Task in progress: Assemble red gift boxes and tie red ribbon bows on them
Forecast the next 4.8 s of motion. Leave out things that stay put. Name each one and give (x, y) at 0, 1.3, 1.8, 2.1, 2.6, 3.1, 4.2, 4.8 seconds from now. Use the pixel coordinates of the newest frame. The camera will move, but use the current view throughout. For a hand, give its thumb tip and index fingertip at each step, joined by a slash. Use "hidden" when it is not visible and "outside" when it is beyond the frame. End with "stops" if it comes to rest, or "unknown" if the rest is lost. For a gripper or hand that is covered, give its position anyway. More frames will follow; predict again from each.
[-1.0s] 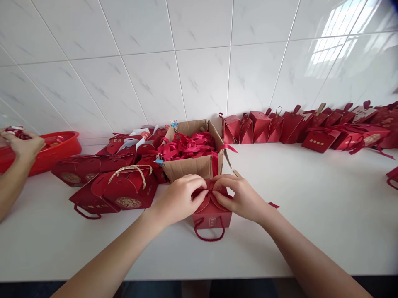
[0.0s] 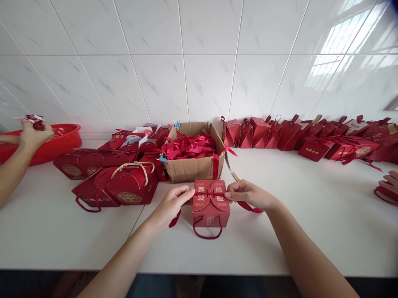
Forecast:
red satin ribbon: (210, 194) (213, 193) (222, 188) (224, 179) (219, 180) (215, 184) (215, 187) (214, 187)
left hand: (198, 189)/(190, 202) (192, 190)/(184, 201) (205, 198)/(210, 192) (219, 191)/(215, 193) (214, 179)/(215, 185) (199, 184)/(193, 185) (205, 184)/(202, 203) (205, 194)/(192, 204)
right hand: (225, 194)/(239, 202) (232, 195)/(235, 200) (237, 194)/(232, 196) (237, 184)/(231, 189) (219, 187)/(219, 185) (216, 187)/(216, 191) (218, 184)/(218, 193) (216, 185)/(215, 191)

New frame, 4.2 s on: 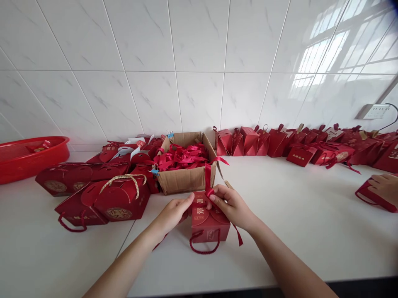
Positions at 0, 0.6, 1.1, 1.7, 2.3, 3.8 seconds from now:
red satin ribbon: (208, 198) (206, 197) (205, 197) (210, 195) (209, 190) (209, 197)
left hand: (197, 195)/(195, 215) (198, 206)/(185, 216) (189, 206)/(189, 214) (208, 191)/(218, 192) (218, 185)/(223, 187) (206, 198)/(207, 199)

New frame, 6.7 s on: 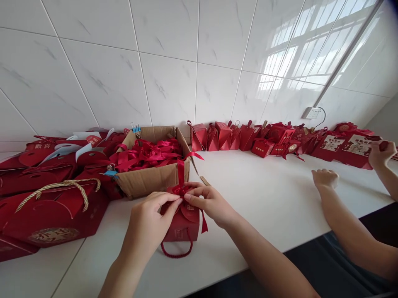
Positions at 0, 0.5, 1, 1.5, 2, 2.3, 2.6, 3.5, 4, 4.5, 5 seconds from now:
small red gift box with cord handle: (182, 219) (181, 225) (179, 220) stops
red satin ribbon: (183, 193) (187, 203) (182, 199) (183, 203) (181, 206) (179, 208) (179, 210) (181, 207) (181, 205) (184, 205) (185, 205)
left hand: (179, 199)/(179, 200) (179, 202)/(179, 207) (173, 204)/(175, 208) (174, 202)/(176, 205) (173, 201)/(176, 204) (172, 202)/(176, 203) (172, 199)/(180, 197) (169, 195)/(173, 202) (172, 197)/(172, 205) (177, 199)/(178, 206) (179, 204)/(173, 209)
right hand: (183, 195)/(182, 204) (198, 202)/(195, 201) (187, 186)/(194, 192) (185, 193)/(182, 191) (187, 194)/(179, 197) (193, 196)/(173, 209) (196, 199)/(173, 219) (204, 198)/(182, 221) (200, 193)/(179, 213) (201, 196)/(181, 218) (202, 196)/(182, 220)

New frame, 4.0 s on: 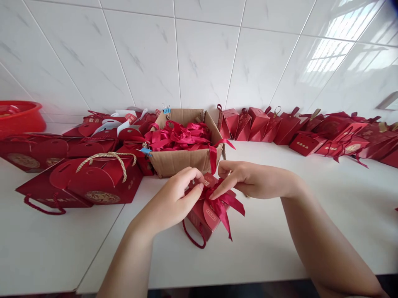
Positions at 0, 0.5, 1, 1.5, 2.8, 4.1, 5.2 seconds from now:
left hand: (203, 183)/(203, 192) (209, 186)/(208, 192) (211, 192)/(204, 195) (210, 182)/(200, 189) (214, 181)/(201, 189) (211, 182)/(195, 196) (208, 176)/(202, 195)
right hand: (234, 184)/(211, 201) (234, 187)/(211, 207) (235, 188)/(212, 208) (236, 188)/(212, 208) (226, 176)/(213, 182) (221, 175)/(212, 177) (210, 192)/(210, 192)

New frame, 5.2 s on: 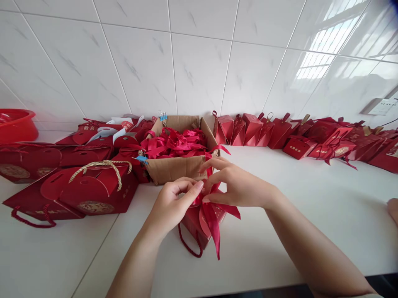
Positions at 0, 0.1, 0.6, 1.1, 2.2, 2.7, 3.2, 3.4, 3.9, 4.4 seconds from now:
small red gift box with cord handle: (202, 218) (201, 218) (203, 219) (203, 219) (211, 219) (214, 219) (213, 221) (212, 222) (210, 225) (209, 224)
red satin ribbon: (205, 201) (204, 202) (204, 201) (204, 200) (213, 198) (214, 199) (211, 205) (209, 205) (207, 209) (207, 209)
left hand: (203, 183)/(197, 202) (202, 182)/(199, 200) (201, 186)/(197, 201) (199, 187)/(194, 201) (215, 196)/(208, 200) (215, 197)/(200, 207) (210, 189)/(206, 199) (209, 192)/(203, 200) (200, 191)/(201, 198) (202, 183)/(201, 191)
right hand: (206, 199)/(206, 200) (200, 202)/(205, 201) (205, 203)/(210, 207) (209, 203)/(214, 209) (222, 180)/(220, 178) (219, 182)/(220, 181) (216, 193)/(213, 193) (212, 200)/(213, 202) (212, 208)/(215, 209) (210, 209)/(214, 208)

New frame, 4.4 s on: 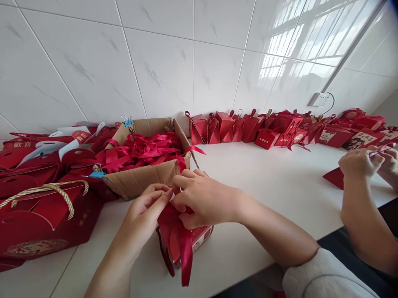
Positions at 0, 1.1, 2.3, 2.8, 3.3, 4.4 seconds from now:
small red gift box with cord handle: (185, 235) (188, 232) (188, 234) (184, 235) (185, 237) (198, 234)
red satin ribbon: (182, 219) (190, 218) (190, 214) (185, 218) (184, 221) (199, 219)
left hand: (174, 192)/(175, 200) (177, 201)/(166, 220) (190, 208)/(180, 220) (163, 191)/(172, 214) (176, 197)/(171, 217) (167, 196)/(179, 202)
right hand: (184, 218)/(190, 216) (197, 213)/(192, 207) (198, 190)/(207, 196) (183, 218)/(186, 217) (181, 219)/(190, 221) (188, 283)/(224, 214)

